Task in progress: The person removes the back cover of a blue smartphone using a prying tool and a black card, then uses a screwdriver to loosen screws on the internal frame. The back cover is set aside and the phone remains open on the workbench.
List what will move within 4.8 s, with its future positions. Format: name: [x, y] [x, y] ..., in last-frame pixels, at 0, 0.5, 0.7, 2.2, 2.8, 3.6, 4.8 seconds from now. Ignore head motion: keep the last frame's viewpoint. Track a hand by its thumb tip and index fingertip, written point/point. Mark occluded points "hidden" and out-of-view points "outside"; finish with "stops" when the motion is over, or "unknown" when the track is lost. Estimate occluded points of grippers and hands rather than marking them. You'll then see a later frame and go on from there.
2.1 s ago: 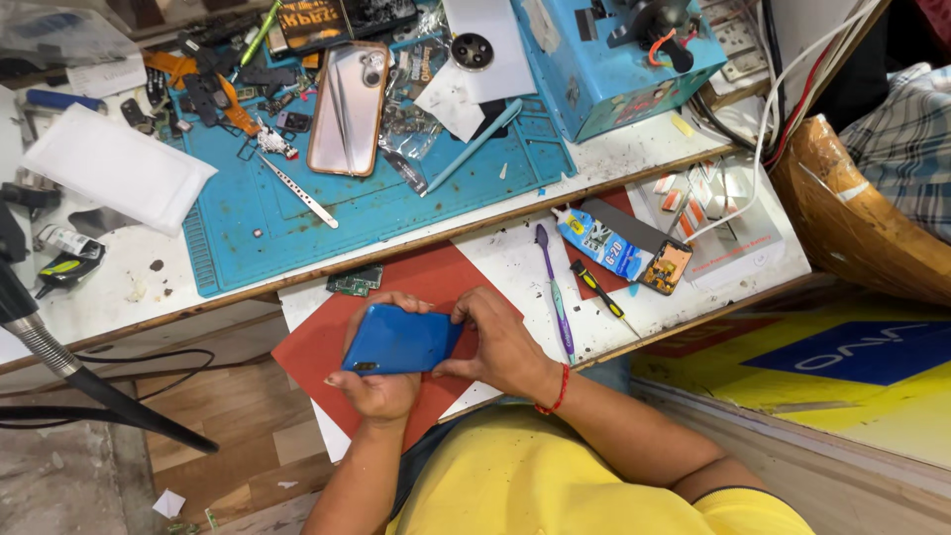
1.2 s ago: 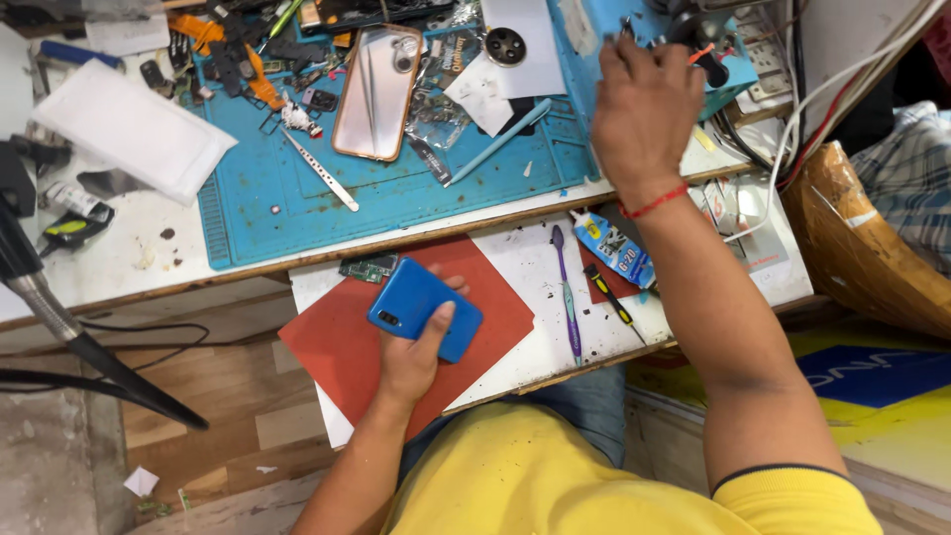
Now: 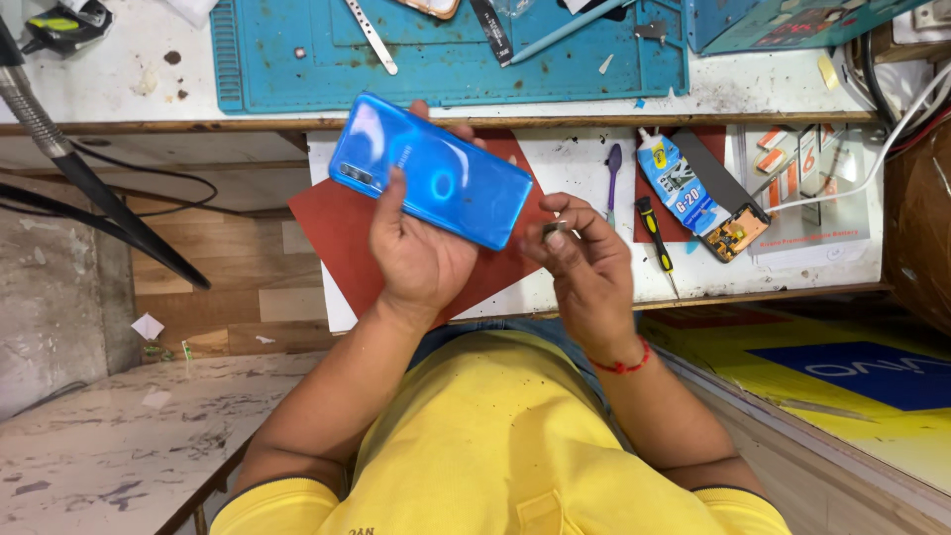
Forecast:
blue smartphone: [431, 171] [461, 217] [487, 244] [455, 252] [413, 242] [433, 232] [455, 276]
small metal prying blade: [554, 226] [539, 184] [512, 200] [491, 185] [566, 129] [647, 67] [647, 67]
grey utility knife: hidden hidden hidden [641, 208] [641, 208] [547, 251] [589, 259]
left hand: [392, 171]/[421, 114] [377, 295]/[437, 186] [479, 274]/[479, 226] [471, 229]/[434, 214] [412, 202]/[402, 190] [426, 195]/[419, 170] [446, 232]/[446, 217]
right hand: [551, 239]/[550, 228] [546, 193]/[542, 182] [518, 208]/[518, 195] [490, 199]/[492, 176] [672, 197]/[665, 164] [583, 258]/[540, 212] [504, 228]/[518, 213]

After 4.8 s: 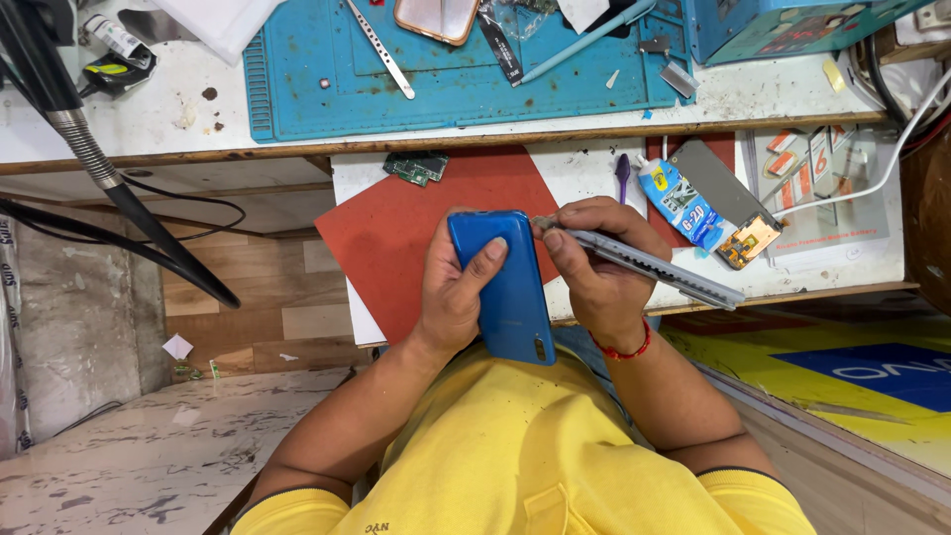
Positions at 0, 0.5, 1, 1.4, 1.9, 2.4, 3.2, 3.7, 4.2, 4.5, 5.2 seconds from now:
blue smartphone: [504, 285] [505, 290] [501, 298] [482, 285] [459, 264] [460, 240] [482, 218] [469, 213] [471, 211] [480, 215] [469, 212]
grey utility knife: [642, 263] [648, 274] [639, 299] [610, 253] [574, 191] [604, 215] [630, 232] [599, 242] [610, 216] [615, 197] [593, 241]
left hand: [495, 244]/[493, 230] [505, 250]/[496, 235] [504, 258]/[491, 244] [492, 249]/[468, 238] [464, 225]/[455, 215] [478, 222]/[452, 191] [507, 224]/[476, 187] [499, 219]/[460, 180] [503, 224]/[482, 195] [506, 228]/[497, 199] [480, 221]/[473, 193]
right hand: [552, 237]/[566, 222] [554, 239]/[570, 229] [551, 243]/[562, 235] [521, 222]/[531, 218] [505, 202]/[515, 192] [522, 212]/[534, 203] [547, 213]/[563, 201] [516, 217]/[527, 208] [521, 209]/[532, 201] [527, 210]/[535, 200] [506, 215]/[514, 209]

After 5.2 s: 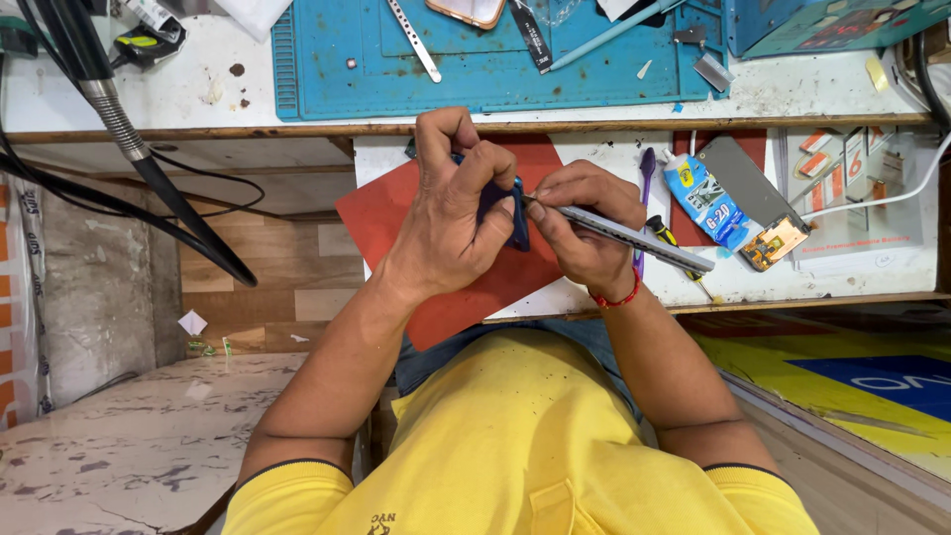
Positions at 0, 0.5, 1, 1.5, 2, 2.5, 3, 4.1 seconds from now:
blue smartphone: [498, 201] [496, 196] [496, 190] [497, 198] [505, 194] [496, 195] [483, 202] [470, 214]
grey utility knife: [624, 235] [628, 210] [628, 191] [610, 175] stops
left hand: [508, 209]/[503, 181] [524, 212]/[504, 176] [529, 201]/[507, 181] [543, 206]/[526, 196] [548, 208]/[532, 195] [536, 209]/[523, 202] [526, 217]/[509, 213] [506, 208]/[487, 207]
right hand: [533, 205]/[543, 199] [532, 211]/[543, 207] [589, 242]/[603, 231] [546, 215]/[546, 201] [540, 201]/[542, 194] [638, 78]/[634, 65] outside [553, 70]/[604, 25]

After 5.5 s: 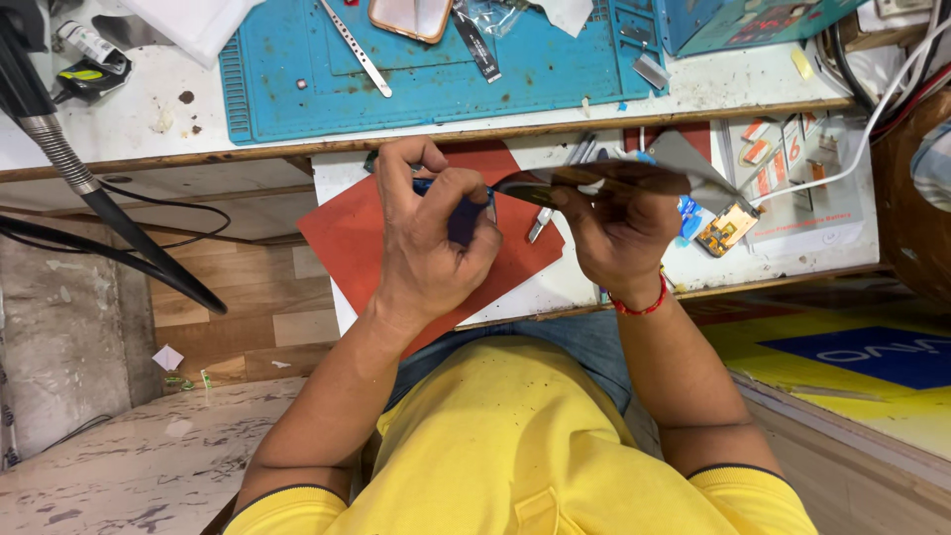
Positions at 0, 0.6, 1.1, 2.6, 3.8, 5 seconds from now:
blue smartphone: [453, 202] [484, 206] [500, 196] [456, 233] [462, 238] [442, 237]
black and gold card: [594, 181] [617, 182] [615, 183] [537, 175] [519, 151] [545, 175]
left hand: [482, 217]/[477, 193] [503, 212]/[506, 182] [516, 203]/[517, 173] [487, 238]/[451, 205] [494, 244]/[459, 219] [406, 231]/[392, 216]
right hand: [562, 195]/[598, 165] [526, 201]/[532, 179] [535, 211]/[537, 193] [511, 208]/[512, 199] [509, 202]/[511, 191] [518, 225]/[516, 207]

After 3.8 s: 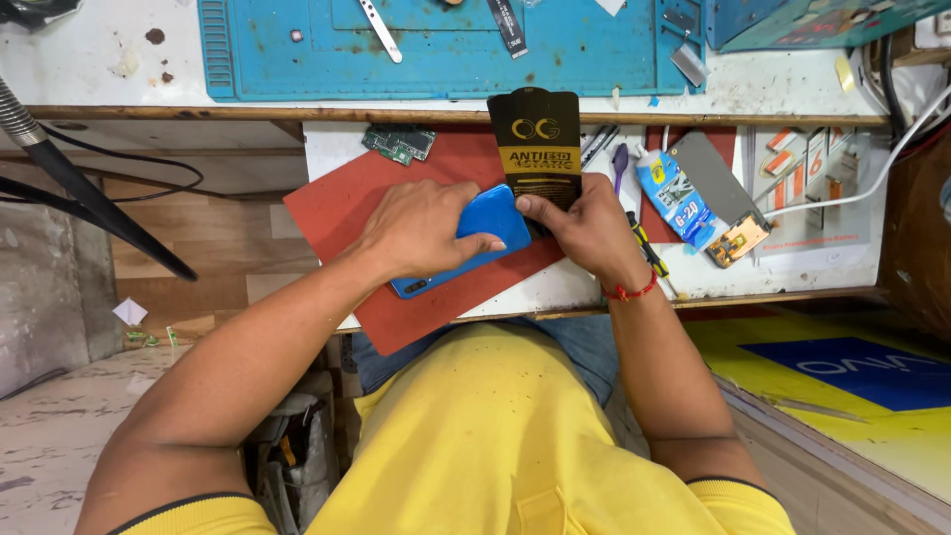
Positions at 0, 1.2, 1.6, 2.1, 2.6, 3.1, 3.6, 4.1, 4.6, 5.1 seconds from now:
blue smartphone: [464, 238] [443, 239] [379, 224] [389, 215] [408, 236] [415, 239] [442, 271] [431, 218] stops
black and gold card: [538, 158] [565, 183] [464, 202] [492, 201] [478, 198] [489, 207] [505, 231] [584, 192] [599, 196] [579, 203]
left hand: [497, 249]/[461, 216] [405, 231]/[390, 210] [321, 172]/[318, 168] [329, 169]/[328, 166] [374, 179]/[367, 175] [391, 182]/[377, 152] [431, 202]/[425, 193] [390, 153]/[387, 142] [378, 147]/[375, 135] [381, 150]/[379, 136]
right hand: [517, 204]/[520, 191] [526, 233]/[525, 213] [474, 241]/[476, 202] [489, 249]/[482, 228] [545, 191]/[535, 167] [507, 245]/[502, 214] [484, 263]/[485, 242] [530, 250]/[544, 226] [539, 247]/[556, 227] [524, 258]/[537, 236]

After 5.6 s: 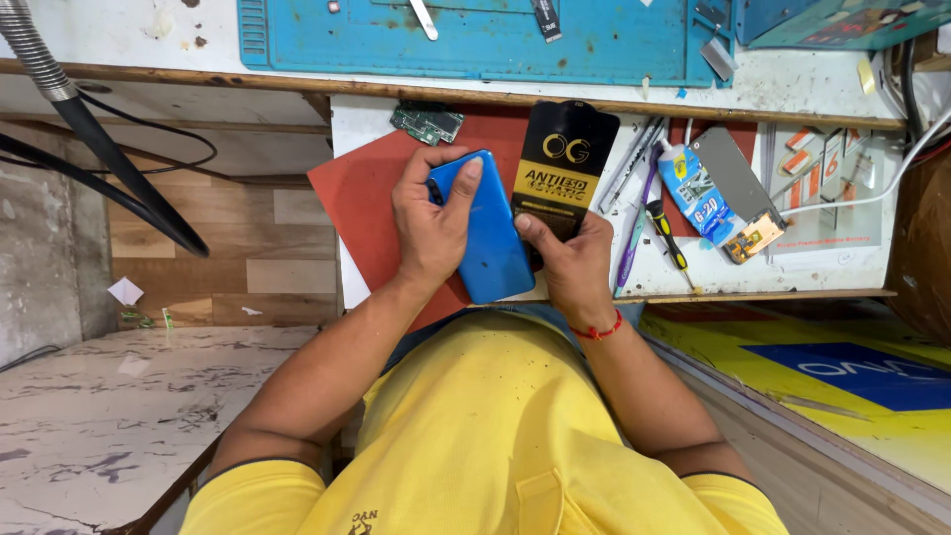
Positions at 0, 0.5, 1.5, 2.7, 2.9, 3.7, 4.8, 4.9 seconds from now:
blue smartphone: [481, 227] [486, 224] [491, 234] [473, 198] [481, 209] [503, 232] [492, 266] [489, 268]
black and gold card: [560, 178] [559, 171] [554, 128] [601, 181] stops
left hand: [476, 165]/[466, 160] [493, 164]/[486, 157] [506, 177]/[496, 168] [462, 176]/[451, 173] [460, 196]/[457, 179] [437, 237]/[540, 194] [439, 248]/[499, 204] [436, 247]/[498, 198]
right hand: [519, 221]/[522, 209] [521, 208]/[523, 196] [519, 171]/[520, 163] [550, 233]/[616, 179] [484, 265]/[542, 203] [517, 246]/[534, 232] [505, 288]/[519, 282] [502, 289]/[515, 285]

